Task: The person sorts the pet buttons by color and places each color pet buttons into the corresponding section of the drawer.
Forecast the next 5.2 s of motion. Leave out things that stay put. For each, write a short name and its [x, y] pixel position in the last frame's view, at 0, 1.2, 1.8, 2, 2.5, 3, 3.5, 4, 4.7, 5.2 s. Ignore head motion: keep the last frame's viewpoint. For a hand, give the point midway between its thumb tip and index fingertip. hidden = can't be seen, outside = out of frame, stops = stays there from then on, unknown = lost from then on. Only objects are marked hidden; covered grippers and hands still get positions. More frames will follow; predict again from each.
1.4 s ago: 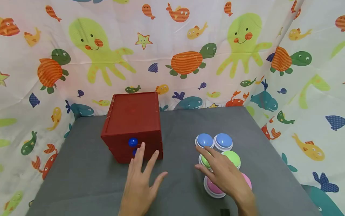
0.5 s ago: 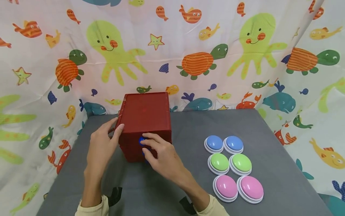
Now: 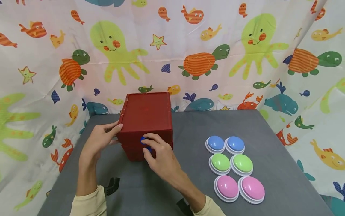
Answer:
red drawer with blue knob: [144, 139] [142, 154] [142, 159] stops
blue pet button: [215, 144] [215, 144] [215, 144] [215, 144] [214, 144] [209, 139] [197, 120] [129, 142] [126, 149] [128, 147]
right hand: [144, 145] [139, 175] [177, 146] [203, 132] [209, 145] [207, 137] [193, 120] [128, 142] [124, 146] [129, 150]

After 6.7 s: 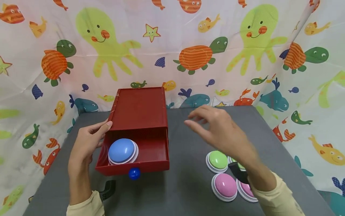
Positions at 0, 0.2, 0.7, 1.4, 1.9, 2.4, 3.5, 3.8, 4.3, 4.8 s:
blue pet button: [234, 143] [234, 143] [231, 141] [228, 136] [216, 132] [176, 135] [148, 150] [149, 153] [152, 150] [152, 150]
right hand: [187, 124] [215, 124] [229, 140] [224, 136] [212, 131] [172, 134] [145, 151] [153, 153] [136, 163] [129, 176]

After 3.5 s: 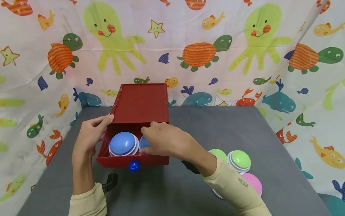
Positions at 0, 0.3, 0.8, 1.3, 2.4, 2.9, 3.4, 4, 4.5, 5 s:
red drawer with blue knob: [134, 160] [134, 160] [134, 160] [135, 157] [139, 131] stops
red drawer with blue knob: hidden hidden hidden hidden [140, 146] [140, 146] [141, 147] [141, 156] [138, 160] [138, 159]
right hand: [147, 145] [155, 147] [137, 155] [130, 168] [139, 137] [147, 141] [140, 147] [138, 166] [134, 175] [135, 177]

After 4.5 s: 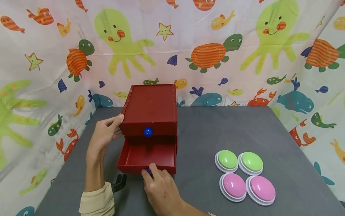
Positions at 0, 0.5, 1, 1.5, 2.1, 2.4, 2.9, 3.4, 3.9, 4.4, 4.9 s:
green pet button: [226, 161] [226, 161] [225, 160] [224, 159] [221, 156] [213, 146] [166, 149] [133, 151] [133, 156] [134, 158] [138, 156]
right hand: [144, 175] [145, 176] [206, 147] [217, 159] [217, 155] [208, 144] [162, 150] [130, 151] [130, 155] [134, 157] [190, 140]

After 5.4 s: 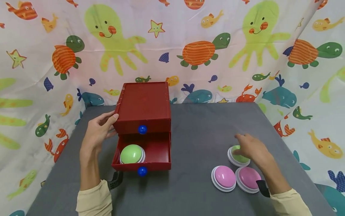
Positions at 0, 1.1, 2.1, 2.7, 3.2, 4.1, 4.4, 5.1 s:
red drawer with blue knob: [145, 161] [145, 161] [145, 161] [145, 161] [141, 161] [145, 144] [144, 137] [146, 138]
green pet button: [239, 155] [210, 136] [153, 148] [154, 151] [157, 150] [157, 150] hidden hidden
right hand: [234, 147] [205, 135] [151, 151] [151, 147] [143, 172] [146, 151] [146, 141] [148, 154]

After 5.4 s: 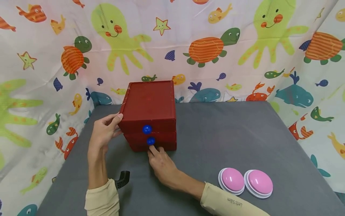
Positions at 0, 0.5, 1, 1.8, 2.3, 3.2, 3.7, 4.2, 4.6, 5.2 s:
red drawer with blue knob: [151, 148] [152, 158] [152, 165] stops
pink pet button: [232, 181] [232, 181] [232, 181] [232, 181] [229, 179] [216, 176] [177, 165] [142, 160] [136, 156] [136, 162]
right hand: [153, 154] [150, 174] [148, 185] [193, 164] [221, 177] [211, 177] [174, 170] [139, 162] [132, 157] [134, 162]

